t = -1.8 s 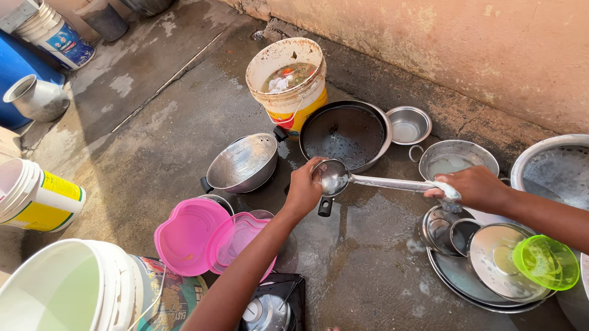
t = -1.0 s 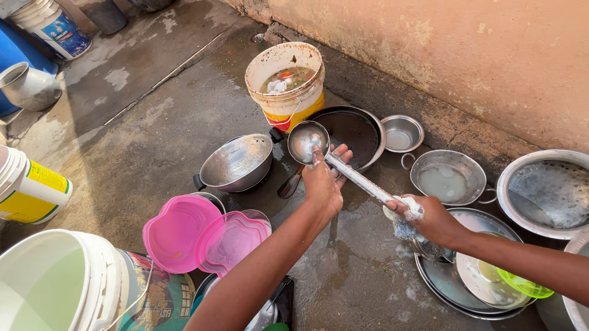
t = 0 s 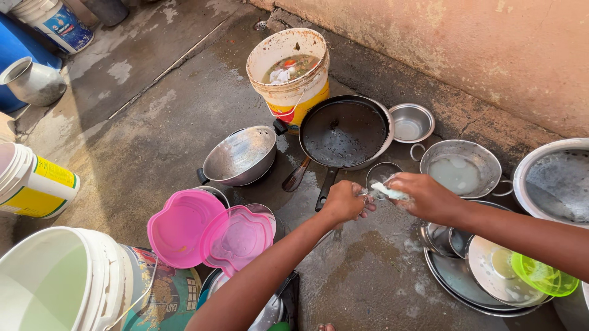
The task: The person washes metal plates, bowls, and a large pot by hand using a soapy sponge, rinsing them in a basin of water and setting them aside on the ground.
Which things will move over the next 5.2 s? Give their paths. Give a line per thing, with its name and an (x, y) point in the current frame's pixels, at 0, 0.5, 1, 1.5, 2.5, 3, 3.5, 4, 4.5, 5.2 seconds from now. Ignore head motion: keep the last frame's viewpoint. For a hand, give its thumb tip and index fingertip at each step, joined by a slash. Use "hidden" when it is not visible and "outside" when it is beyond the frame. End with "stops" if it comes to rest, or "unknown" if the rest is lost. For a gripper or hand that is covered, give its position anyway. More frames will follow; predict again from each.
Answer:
steel ladle: (364, 194) (332, 207) (363, 190) (360, 202) (375, 176) (434, 181) (399, 173) (400, 164) (379, 211) (404, 296)
soapy white sponge with wire scrubber: (389, 191) (387, 195) (414, 184) (388, 216) (411, 151) (419, 155) (476, 200) (478, 205) outside outside
left hand: (367, 194)/(371, 199) (367, 208)/(365, 208) (369, 190)/(366, 190) (364, 197)/(369, 200) (375, 181)/(370, 170) (387, 133)/(357, 121) (330, 117)/(341, 123) (321, 110)/(339, 115) (390, 219)/(391, 222) (427, 284)/(432, 274)
right hand: (399, 203)/(386, 188) (404, 204)/(380, 182) (408, 180)/(403, 179) (403, 212)/(382, 191) (399, 146)/(397, 152) (404, 149)/(408, 163) (454, 203)/(467, 213) (465, 204)/(464, 217) outside outside

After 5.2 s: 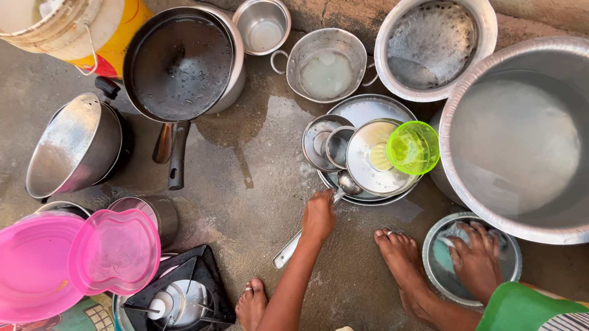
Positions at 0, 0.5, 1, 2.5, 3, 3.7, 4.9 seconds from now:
soapy white sponge with wire scrubber: (460, 239) hidden hidden (283, 152) (288, 153) (283, 157) (275, 138)
small steel bowl: (261, 26) (261, 26) (255, 33) (293, 172) (315, 180) (302, 186) (295, 193)
left hand: (329, 202)/(332, 189) (267, 108)/(265, 92) (259, 68)/(261, 60) (262, 171)/(285, 145) (277, 179)/(295, 155) (284, 175)/(310, 171) (244, 205)/(280, 168)
right hand: (462, 248)/(461, 236) (378, 232)/(375, 222) (380, 223)/(379, 213) (286, 180)/(260, 131) (285, 163)/(269, 142) (279, 168)/(267, 134) (285, 177)/(262, 156)

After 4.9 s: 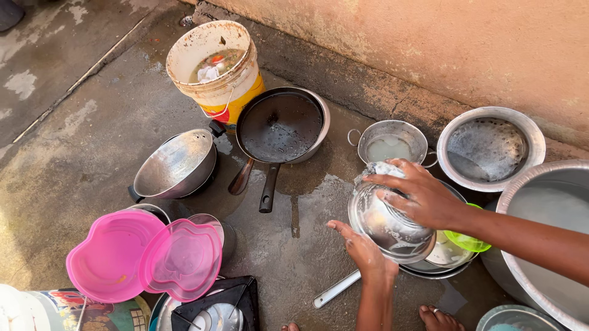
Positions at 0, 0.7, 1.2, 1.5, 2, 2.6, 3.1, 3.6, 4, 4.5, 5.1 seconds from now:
soapy white sponge with wire scrubber: (382, 175) (385, 182) (403, 187) (404, 183) (389, 220) (397, 224) (440, 180) (390, 233) (417, 225) (414, 244) (414, 243)
small steel bowl: (392, 219) (411, 233) (406, 230) (391, 226) (397, 229) (414, 246) (430, 225) (397, 212) (410, 218) (412, 222) (425, 221)
left hand: (330, 227)/(360, 207) (360, 238)/(376, 219) (356, 227)/(363, 226) (320, 239)/(347, 235) (363, 215)/(380, 230) (345, 216)/(376, 222) (391, 229)/(413, 218) (368, 208)/(371, 202) (379, 209)/(382, 202) (385, 218)/(382, 207) (392, 213)/(393, 201)
right hand: (382, 206)/(366, 186) (381, 197)/(360, 182) (400, 198)/(388, 179) (394, 195)/(383, 177) (403, 227)/(377, 208) (413, 236)/(383, 210) (424, 184)/(406, 170) (415, 251)/(384, 224) (405, 244)/(387, 231) (416, 251)/(401, 236) (421, 248)/(404, 237)

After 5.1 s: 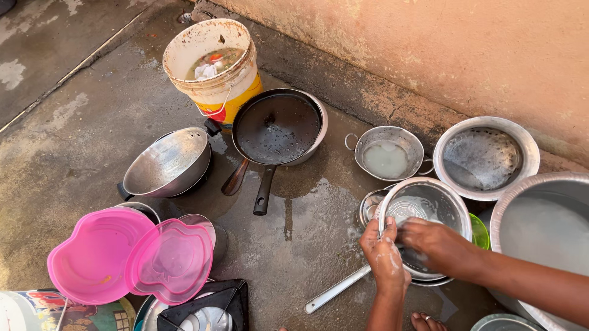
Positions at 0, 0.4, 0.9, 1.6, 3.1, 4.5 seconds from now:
soapy white sponge with wire scrubber: (412, 246) (410, 201) (417, 236) hidden (394, 219) (442, 240)
small steel bowl: (424, 225) (420, 219) (405, 202) (399, 197) (389, 226) (333, 234)
left hand: (392, 217)/(392, 204) (392, 213)/(393, 204) (399, 211)/(391, 193) (373, 203)/(366, 181) (366, 210)/(368, 198) (310, 230)/(307, 221)
right hand: (419, 252)/(402, 241) (418, 218)/(400, 204) (424, 253)/(401, 230) (391, 246)/(382, 208) (403, 234)/(384, 226) (432, 233)/(416, 218)

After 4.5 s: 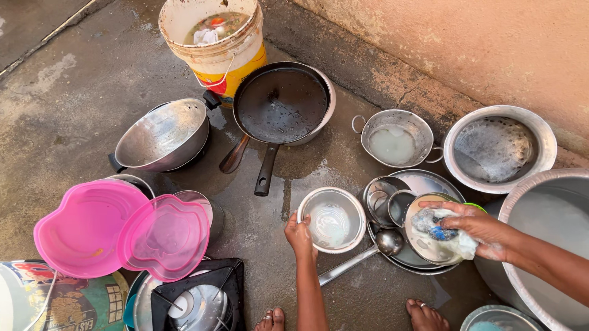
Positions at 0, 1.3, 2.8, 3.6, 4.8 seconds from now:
soapy white sponge with wire scrubber: (445, 231) (512, 179) (479, 171) (410, 255) (463, 157)
small metal wok with two loop handles: (397, 139) (377, 44) (492, 255) (463, 223) (450, 217)
left hand: (308, 214)/(305, 206) (379, 65)/(374, 63) (384, 225)/(396, 247) (381, 229)/(377, 207) (358, 197)/(393, 193)
right hand: (436, 223)/(419, 207) (508, 172)/(498, 162) (461, 199)/(462, 156) (413, 246)/(416, 206) (433, 170)/(442, 139)

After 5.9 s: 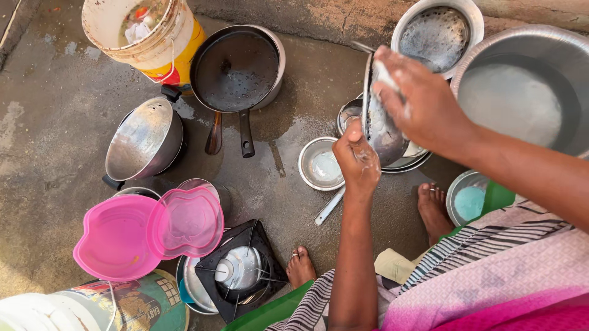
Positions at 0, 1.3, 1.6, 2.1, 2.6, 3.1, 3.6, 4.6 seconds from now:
soapy white sponge with wire scrubber: (387, 81) (391, 83) (395, 71) (360, 138) (363, 109) (369, 116) (419, 99) (363, 104)
small metal wok with two loop handles: (387, 115) (370, 123) (378, 123) (362, 120) (389, 132) (385, 101) (379, 126) (412, 106)
left hand: (356, 129)/(378, 126) (319, 131)/(342, 122) (318, 129)/(339, 116) (314, 128)/(335, 114) (331, 122)/(351, 122) (338, 136)/(353, 119) (350, 136)/(370, 121) (336, 121)/(338, 105)
right hand: (376, 88)/(378, 52) (374, 86)/(375, 63) (376, 74)/(382, 60) (342, 147)/(339, 122) (348, 116)/(351, 90) (359, 134)/(358, 103) (408, 110)/(394, 76) (377, 115)/(365, 100)

